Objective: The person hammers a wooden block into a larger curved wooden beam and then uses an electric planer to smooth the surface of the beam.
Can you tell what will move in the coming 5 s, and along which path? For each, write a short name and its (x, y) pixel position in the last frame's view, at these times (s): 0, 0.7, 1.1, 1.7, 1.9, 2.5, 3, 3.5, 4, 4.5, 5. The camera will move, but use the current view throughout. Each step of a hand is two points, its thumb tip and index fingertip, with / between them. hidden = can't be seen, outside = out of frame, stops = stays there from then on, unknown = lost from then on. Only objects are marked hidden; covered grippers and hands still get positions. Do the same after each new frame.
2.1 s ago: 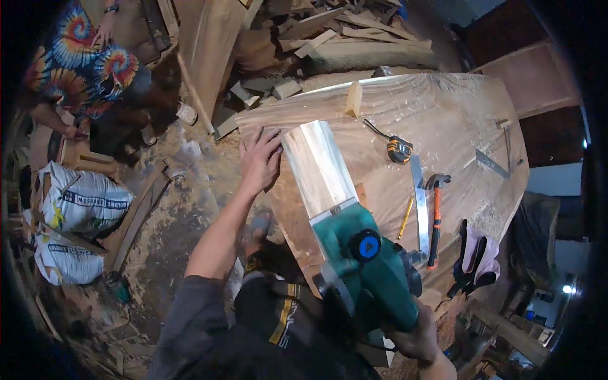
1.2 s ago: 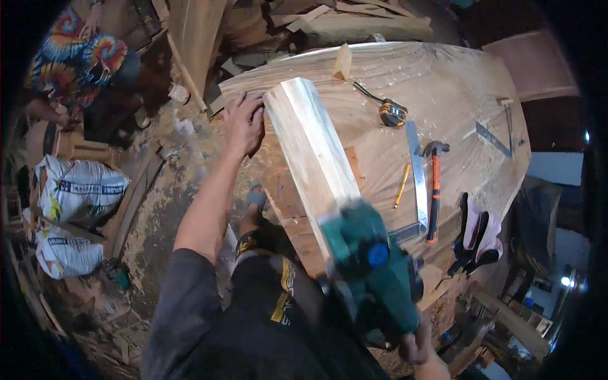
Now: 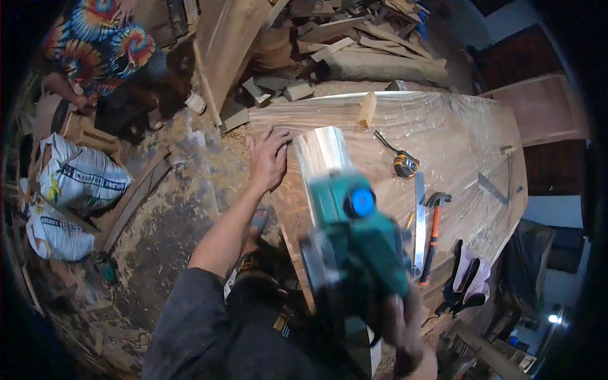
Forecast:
green electric planer: (353, 249) (377, 360) outside outside outside (402, 359) (410, 314) (411, 317) stops
faceted pale wooden beam: (331, 166) (331, 166) (331, 166) (331, 166) (331, 166) (331, 166) (331, 166) (331, 166) (331, 166) (351, 262) (361, 268)
yellow tape measure: hidden (403, 327) (403, 327) (395, 319) (428, 286) (439, 238) (449, 240) stops
steel try square with dark handle: (420, 228) (420, 228) (420, 228) (420, 228) (420, 228) (403, 204) (424, 224) stops
left hand: (282, 146)/(284, 137) (329, 209)/(336, 189) (333, 297)/(351, 282) (388, 318)/(406, 319) (418, 289)/(435, 282) (419, 250)/(428, 253) (390, 294)/(405, 276) (344, 314)/(353, 288) (286, 301)/(279, 284) (265, 285)/(261, 278) (264, 290)/(257, 280)
right hand: (376, 294)/(375, 270) outside/(393, 377) outside outside outside (397, 377)/(404, 368) (411, 335)/(416, 327) (422, 327)/(436, 320) (357, 341)/(375, 325) (359, 315)/(373, 295) (369, 344)/(380, 330)

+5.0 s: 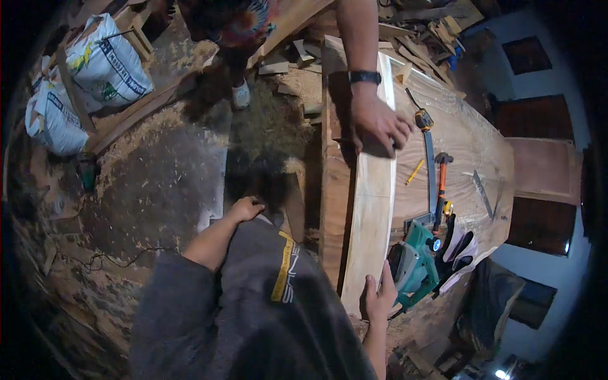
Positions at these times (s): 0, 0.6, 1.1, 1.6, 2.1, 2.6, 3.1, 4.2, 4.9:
faceted pale wooden beam: (374, 195) (374, 184) (371, 188) (372, 192) (373, 178) (376, 128) (375, 133) (373, 158) (361, 153)
left hand: (265, 205)/(259, 198) (260, 207)/(257, 202) (347, 224)/(355, 206) (372, 188)/(391, 164) (375, 161)/(391, 142) (357, 75)/(353, 65) (365, 75)/(357, 74) (366, 74)/(355, 76) (366, 210)/(384, 191)
right hand: (373, 274)/(387, 259) (388, 187)/(397, 172) (369, 283)/(384, 270) (355, 297)/(376, 286) (368, 284)/(379, 274) (366, 161)/(392, 158) (360, 157)/(398, 153) (360, 164)/(397, 155) (422, 274)/(430, 268)

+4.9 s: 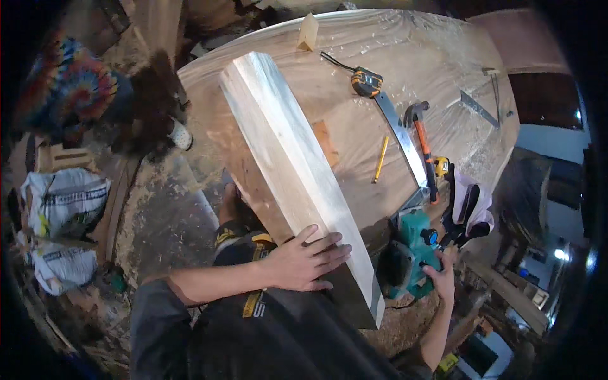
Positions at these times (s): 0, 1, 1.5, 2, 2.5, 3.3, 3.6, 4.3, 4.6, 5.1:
green electric planer: (414, 255) (361, 279) (310, 190) (269, 123) (340, 239) (337, 255) (385, 344) (419, 262) (415, 249) (415, 257)
faceted pale wooden beam: (306, 185) (318, 211) (290, 161) (290, 161) (290, 161) (290, 161) (290, 161) (331, 224) (327, 214) (306, 181)
left hand: (329, 270)/(343, 239) (225, 86)/(219, 72) (231, 98)/(235, 83) (228, 106)/(226, 89) (231, 101)/(238, 85) (218, 87)/(217, 70) (308, 199)/(319, 170) (285, 125)/(278, 92) (264, 88)/(250, 60) (237, 77)/(238, 77)
right hand: (429, 266)/(438, 251) (379, 330)/(384, 310) (334, 257)/(336, 228) (275, 83)/(274, 114) (382, 308)/(370, 279) (373, 322)/(376, 284) (397, 377)/(411, 360) (427, 285)/(432, 272) (425, 270)/(429, 259) (388, 271)/(419, 240)

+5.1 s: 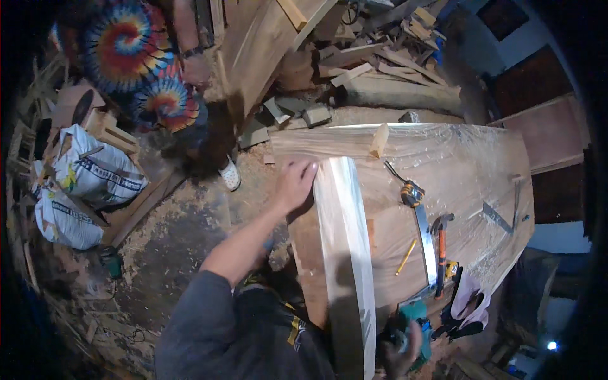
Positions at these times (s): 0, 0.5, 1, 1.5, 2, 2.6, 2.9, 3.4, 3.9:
faceted pale wooden beam: (348, 261) (348, 232) (350, 248) (345, 238) (353, 233) (350, 299) (352, 314) (355, 296) (358, 297)
left hand: (318, 165)/(316, 163) (321, 191)/(319, 178) (317, 180)/(318, 174) (286, 163)/(320, 160) (330, 166)/(341, 143) (340, 337)/(353, 320) (340, 359)/(357, 352) outside/(275, 375) (247, 361)/(251, 352)
right hand: (386, 342)/(417, 322) (336, 316)/(376, 287) (338, 335)/(377, 306) (336, 324)/(376, 296) (335, 302)/(370, 279) (347, 378)/(370, 362) (348, 375)/(372, 361) (357, 370)/(379, 356) (360, 369)/(381, 357)

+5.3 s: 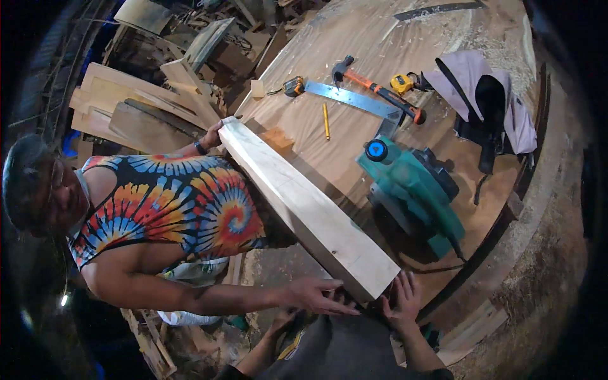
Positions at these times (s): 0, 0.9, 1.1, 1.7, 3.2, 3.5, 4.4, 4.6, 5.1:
faceted pale wooden beam: (304, 204) (298, 194) (298, 192) (300, 195) (306, 188) (307, 193) (309, 192) (310, 194) (300, 198)
left hand: (327, 295)/(342, 299) (362, 305)/(378, 295) (373, 297)/(395, 290) (373, 277)/(390, 272) (389, 250)/(402, 279) (373, 265)/(385, 280) (337, 276)/(333, 264) (332, 280)/(328, 267) (333, 250)/(319, 219)
right hand: (386, 295)/(399, 276) (386, 294)/(399, 273) (388, 293)/(403, 271) (376, 310)/(413, 269) (387, 296)/(418, 259) (384, 296)/(412, 263) (392, 291)/(414, 262) stops

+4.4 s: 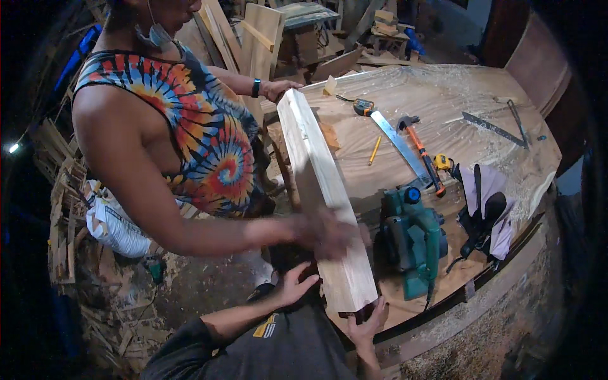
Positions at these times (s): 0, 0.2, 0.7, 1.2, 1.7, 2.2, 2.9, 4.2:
faceted pale wooden beam: (328, 195) (327, 197) (325, 195) (325, 201) (310, 201) (309, 198) (330, 192) (345, 191)
left hand: (317, 277)/(316, 266) (315, 279)/(314, 266) (336, 253)/(339, 221) (312, 189)/(307, 166) (307, 210)/(290, 188) (316, 209)/(300, 185) (326, 273)/(319, 242) (249, 343)/(264, 341)
right hand: (351, 312)/(384, 295) (352, 313)/(380, 295) (354, 312)/(381, 297) (345, 312)/(370, 300) (330, 323)/(351, 308) (335, 323)/(346, 310) (357, 307)/(384, 299) (372, 302)/(395, 291)

